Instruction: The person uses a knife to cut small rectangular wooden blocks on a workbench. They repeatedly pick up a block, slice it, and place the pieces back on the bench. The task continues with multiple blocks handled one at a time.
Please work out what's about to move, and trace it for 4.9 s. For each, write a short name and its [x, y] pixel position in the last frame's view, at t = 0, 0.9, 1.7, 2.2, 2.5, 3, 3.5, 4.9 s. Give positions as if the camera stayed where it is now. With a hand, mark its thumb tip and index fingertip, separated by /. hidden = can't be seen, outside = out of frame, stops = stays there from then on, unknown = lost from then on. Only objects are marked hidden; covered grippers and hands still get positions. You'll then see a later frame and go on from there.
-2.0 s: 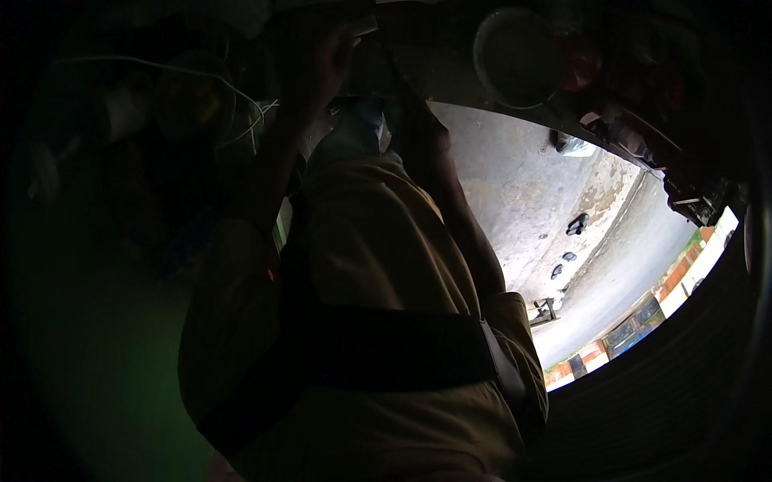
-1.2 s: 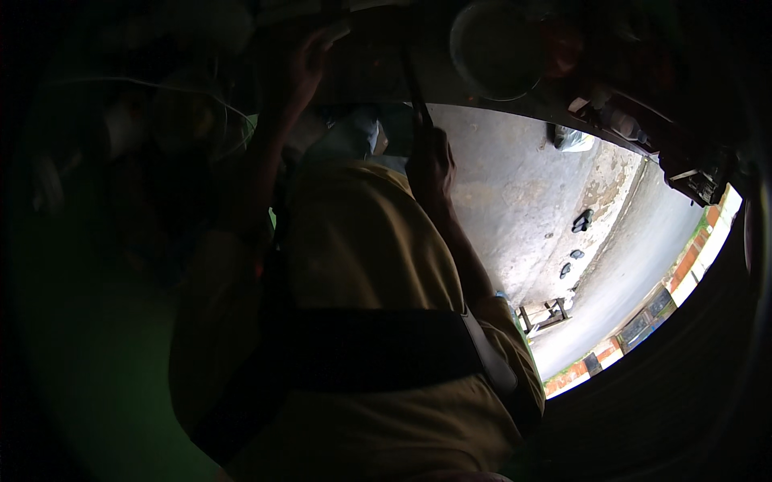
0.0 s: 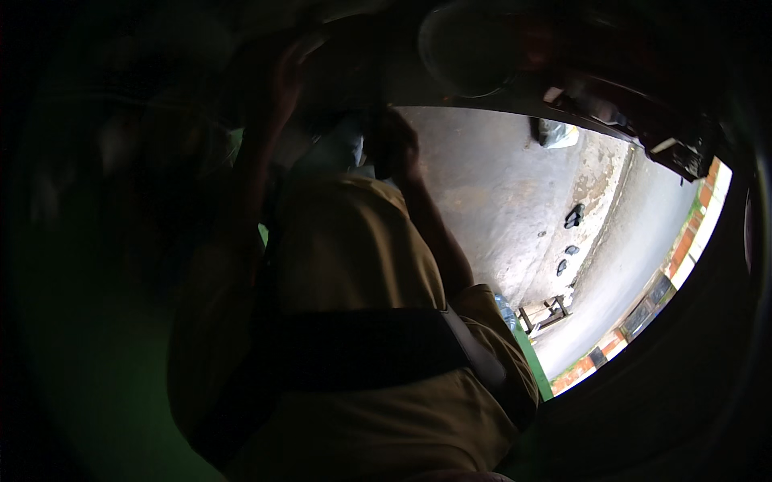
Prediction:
dark-handled kitchen knife: [379, 116] hidden [389, 133] [383, 143] [383, 135] [366, 131] [299, 106] [285, 39]
round pale grey-green bowl: hidden hidden hidden hidden hidden hidden [647, 154] [386, 107]
left hand: [303, 59]/[301, 44] [334, 55]/[322, 33] [377, 118]/[388, 106] [377, 133]/[387, 117] [379, 125]/[389, 109] [375, 117]/[381, 106] [349, 88]/[337, 83] [293, 53]/[278, 40]
right hand: [385, 125]/[373, 116] [390, 143]/[396, 117] [632, 118]/[631, 113] [619, 79]/[617, 77] [621, 86]/[619, 84] [632, 101]/[630, 99] [641, 156]/[637, 150] [410, 129]/[405, 136]

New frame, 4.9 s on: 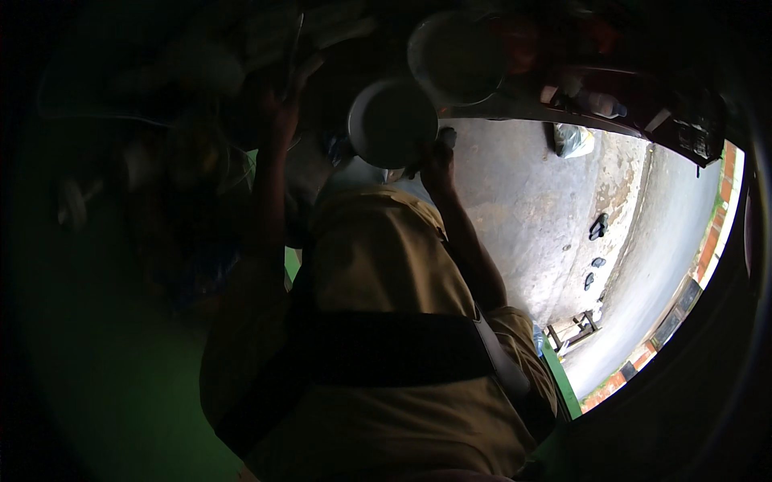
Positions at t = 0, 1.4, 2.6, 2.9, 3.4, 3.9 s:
dark-handled kitchen knife: [292, 65] [289, 65] [292, 60] [290, 62] [290, 61] [273, 62]
round pale grey-green bowl: [392, 123] outside outside outside stops
left hand: [300, 77]/[286, 66] [301, 84]/[288, 87] [304, 82]/[289, 84] [303, 85]/[287, 85] [300, 85]/[287, 87] [294, 81]/[284, 74]
right hand: [416, 143]/[413, 151] [422, 33]/[429, 22] [496, 29]/[506, 21] [479, 32]/[492, 21] [474, 45]/[487, 22] [492, 44]/[501, 31]

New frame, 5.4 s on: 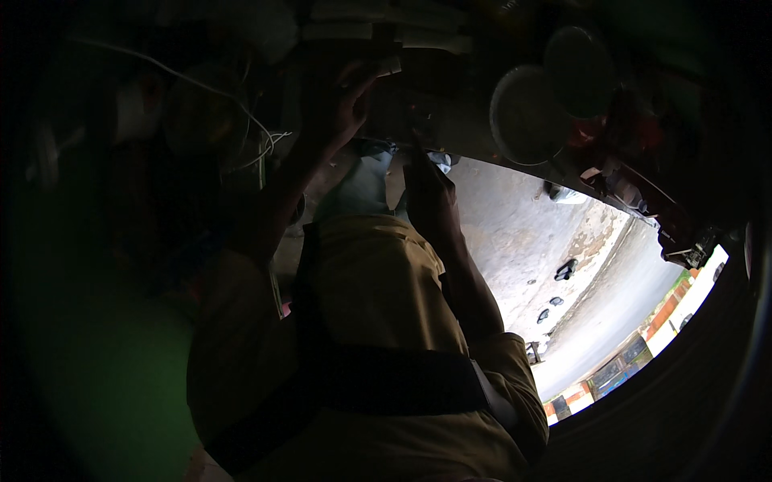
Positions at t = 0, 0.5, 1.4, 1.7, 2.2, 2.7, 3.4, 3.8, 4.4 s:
dark-handled kitchen knife: [411, 118] [405, 120] [402, 110] [386, 117] [385, 117] [385, 111] [389, 114] [375, 112] [372, 112]
pale rectangular block: [384, 67] [385, 67] [371, 65] [367, 67] [370, 65] [369, 65] [356, 66] stops
left hand: [362, 87]/[382, 65] [359, 91]/[385, 67] [363, 81]/[371, 60] [357, 85]/[363, 66] [351, 84]/[365, 62] [345, 89]/[365, 61] [347, 88]/[347, 69] [341, 89]/[351, 68] [340, 94]/[350, 69]
right hand: [412, 170]/[414, 133] [406, 172]/[410, 125] [401, 169]/[407, 123] [390, 173]/[390, 127] [386, 172]/[388, 123] [385, 167]/[387, 120] [391, 168]/[394, 122] [381, 165]/[378, 120] [381, 168]/[376, 121]

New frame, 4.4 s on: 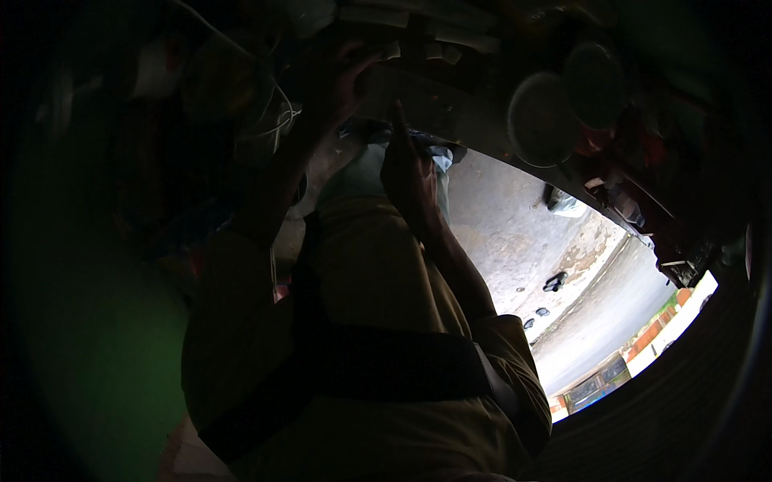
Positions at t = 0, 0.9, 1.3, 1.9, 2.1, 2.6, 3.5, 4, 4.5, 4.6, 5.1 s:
dark-handled kitchen knife: [396, 96] [392, 101] [389, 95] [392, 91] [392, 103] [423, 119] hidden hidden hidden hidden [423, 102]
pale rectangular block: [386, 52] [376, 51] [376, 51] [376, 50] [369, 47] [376, 44] hidden hidden hidden hidden hidden
left hand: [364, 76]/[378, 53] [370, 60]/[361, 37] [362, 72]/[370, 51] [361, 66]/[371, 42] [365, 68]/[359, 42] [367, 49]/[352, 29] [386, 51]/[383, 37] [411, 49]/[408, 39] [421, 57]/[414, 40] [423, 56]/[416, 42] [413, 43]/[413, 41]
right hand: [396, 152]/[399, 105] [393, 146]/[395, 104] [393, 147]/[392, 105] [395, 138]/[401, 98] [400, 141]/[403, 104] [442, 160]/[440, 134] [398, 75]/[386, 61] [401, 58]/[397, 39] [399, 62]/[415, 35] [399, 58]/[421, 34] [424, 44]/[439, 34]

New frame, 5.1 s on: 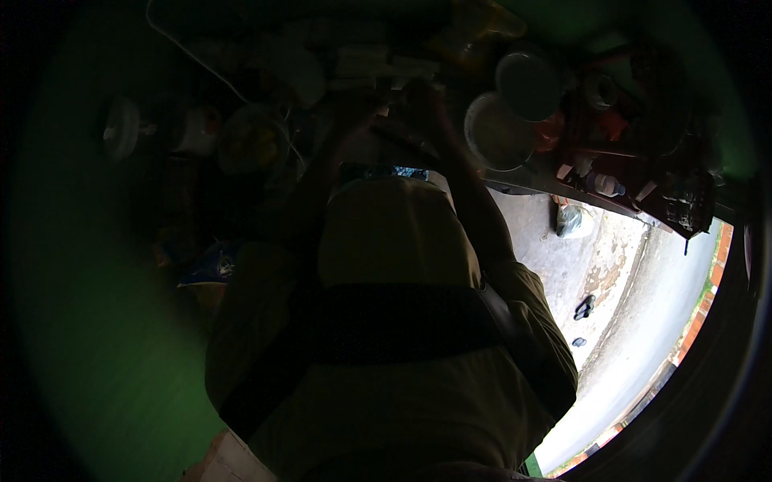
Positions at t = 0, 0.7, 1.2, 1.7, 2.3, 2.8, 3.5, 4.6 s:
dark-handled kitchen knife: [404, 142] [404, 142] [404, 142] [404, 142] [405, 152] [416, 153] [433, 154] [409, 143]
pale rectangular block: hidden hidden hidden [395, 63] [399, 62] [411, 26] [384, 107] [378, 104]
left hand: [387, 101]/[388, 100] [492, 74]/[488, 74] [506, 75]/[501, 66] [376, 57]/[378, 42] [397, 62]/[395, 56] [403, 37]/[399, 33] [383, 113]/[374, 105] [373, 113]/[373, 103]
right hand: [396, 100]/[406, 90] [533, 84]/[539, 82] [534, 132]/[537, 124] [476, 170]/[479, 155] [433, 178]/[434, 157] [425, 170]/[424, 154] [449, 195]/[451, 165] [419, 172]/[410, 143]

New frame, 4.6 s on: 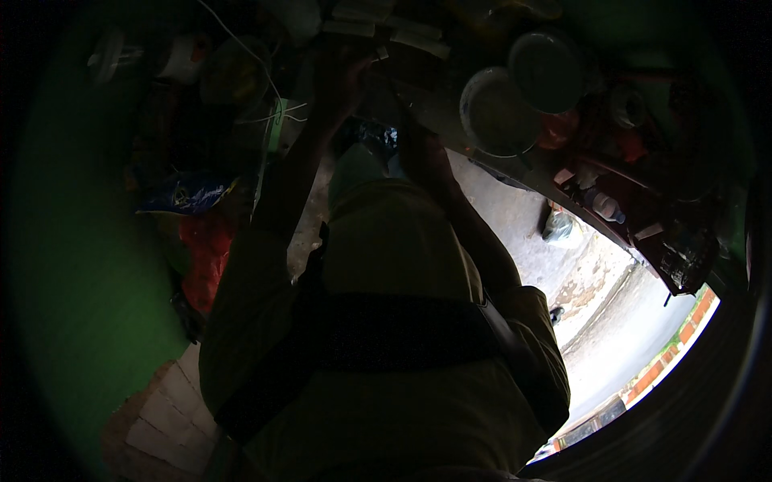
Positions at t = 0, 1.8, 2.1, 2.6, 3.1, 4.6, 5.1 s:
dark-handled kitchen knife: [399, 102] [398, 104] [383, 102] [386, 103] [390, 103] [375, 104] [376, 100]
pale rectangular block: [376, 55] [371, 62] [371, 60] [370, 59] [363, 62] [362, 66] [365, 58]
left hand: [368, 63]/[370, 53] [362, 74]/[364, 65] [366, 70]/[364, 59] [363, 68]/[362, 56] [359, 73]/[358, 63] [355, 79]/[350, 69] [359, 68]/[353, 60]
right hand: [400, 134]/[397, 102] [401, 140]/[403, 109] [391, 143]/[388, 109] [388, 142]/[387, 105] [394, 136]/[391, 105] [383, 137]/[379, 106] [383, 136]/[381, 101]

